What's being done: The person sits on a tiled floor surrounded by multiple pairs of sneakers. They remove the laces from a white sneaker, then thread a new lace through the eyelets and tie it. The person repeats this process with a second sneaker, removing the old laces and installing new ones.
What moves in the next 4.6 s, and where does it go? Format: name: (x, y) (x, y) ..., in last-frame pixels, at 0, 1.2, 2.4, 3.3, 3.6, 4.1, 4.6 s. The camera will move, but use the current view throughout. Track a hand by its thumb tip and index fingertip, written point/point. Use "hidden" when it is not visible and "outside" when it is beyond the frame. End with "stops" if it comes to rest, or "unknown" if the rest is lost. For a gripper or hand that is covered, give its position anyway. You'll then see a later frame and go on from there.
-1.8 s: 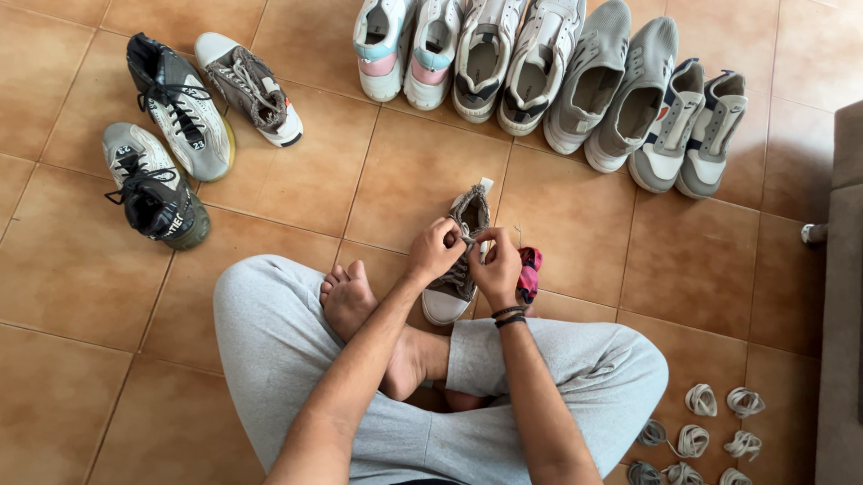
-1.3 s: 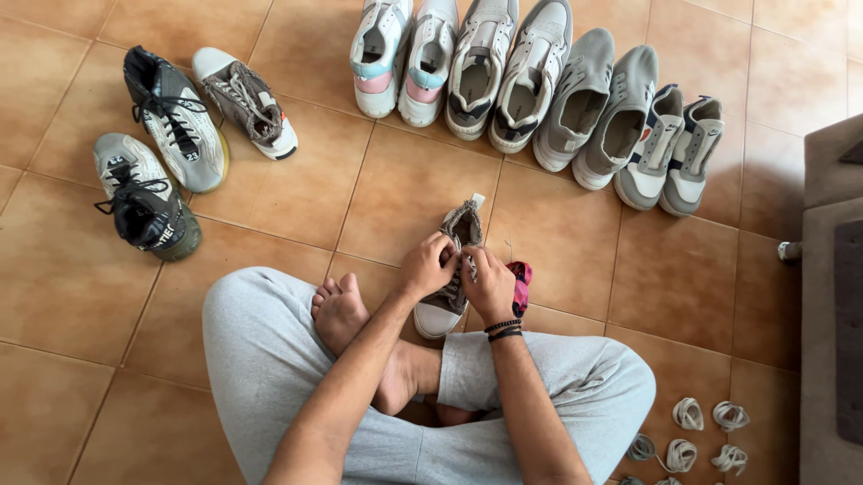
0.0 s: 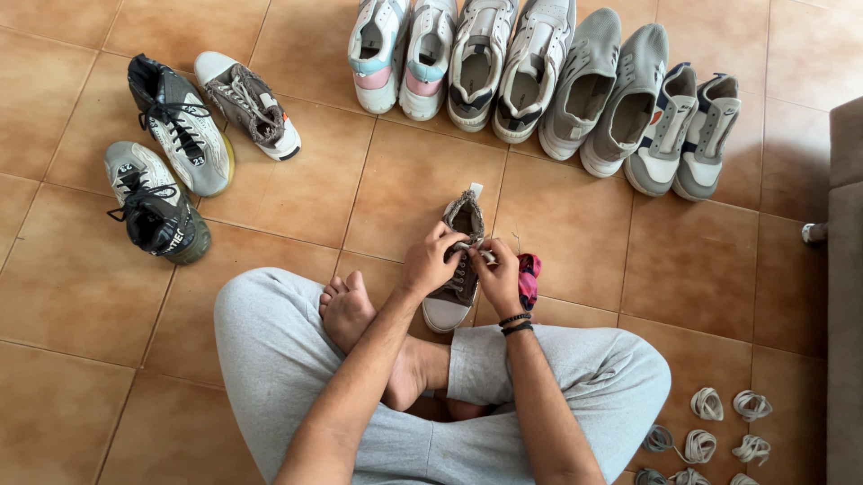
brown canvas sneaker with white toe cap: (456, 264) (461, 264) (464, 266) (462, 270) stops
beige shoelace: (468, 253) (477, 246) (472, 260) (467, 264) (463, 270) stops
left hand: (462, 253)/(463, 239) (466, 257)/(466, 235) (460, 251)/(459, 248) (455, 260)/(463, 237) (454, 263)/(459, 244) (447, 266)/(451, 255) (463, 265)/(462, 257)
right hand: (471, 251)/(479, 248) (547, 227)/(537, 230) (579, 259)/(579, 258) (472, 262)/(473, 249) (478, 267)/(470, 253) (491, 275)/(480, 264) (473, 273)/(472, 257)

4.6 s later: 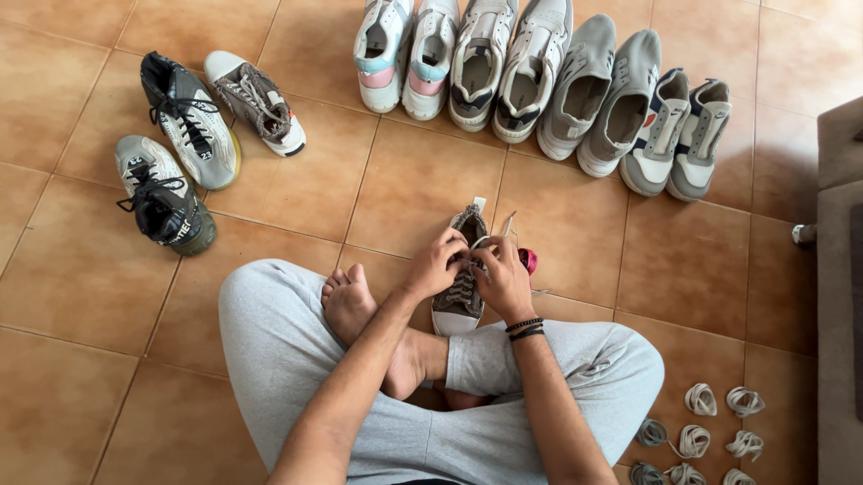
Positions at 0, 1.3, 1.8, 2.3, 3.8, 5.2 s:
brown canvas sneaker with white toe cap: (461, 272) (463, 264) (463, 265) (460, 264) (455, 257) (450, 256)
left hand: (465, 263)/(464, 255) (399, 215)/(397, 200) (460, 256)/(456, 251) (463, 256)/(462, 253) (462, 281)/(457, 278) (446, 270)/(443, 273)
right hand: (475, 271)/(475, 254) (532, 260)/(544, 235) (479, 263)/(483, 256) (486, 265)/(476, 250) (471, 262)/(462, 269) (447, 289)/(446, 291)

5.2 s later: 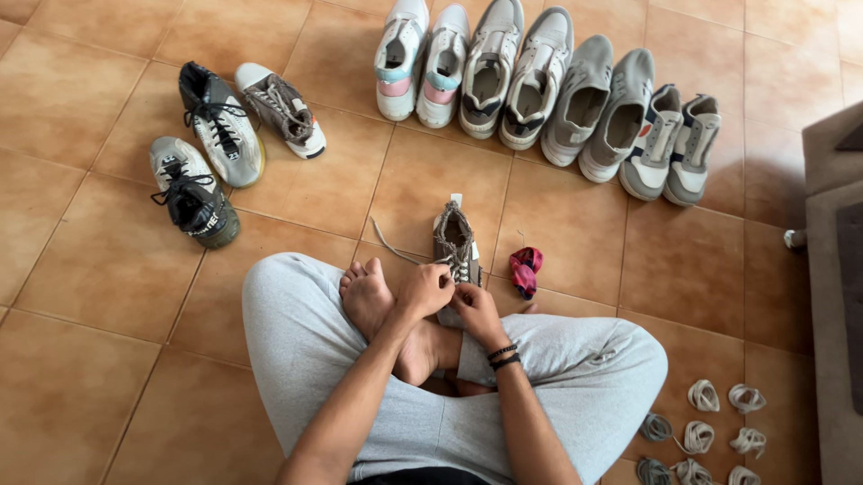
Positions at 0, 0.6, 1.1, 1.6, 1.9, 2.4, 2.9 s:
beige shoelace: (458, 271) (441, 269) (452, 273) (463, 273) stops
left hand: (451, 275)/(448, 278) (354, 233)/(350, 218) (440, 256)/(449, 245) (466, 269)/(465, 271) (468, 269)/(466, 275) (467, 280)/(471, 287) (476, 306)/(472, 307)
right hand: (451, 295)/(450, 297) (458, 262)/(455, 242) (463, 273)/(465, 270) (480, 297)/(467, 283) (484, 298)/(470, 285) (475, 278)/(475, 279) (472, 281)/(473, 288)

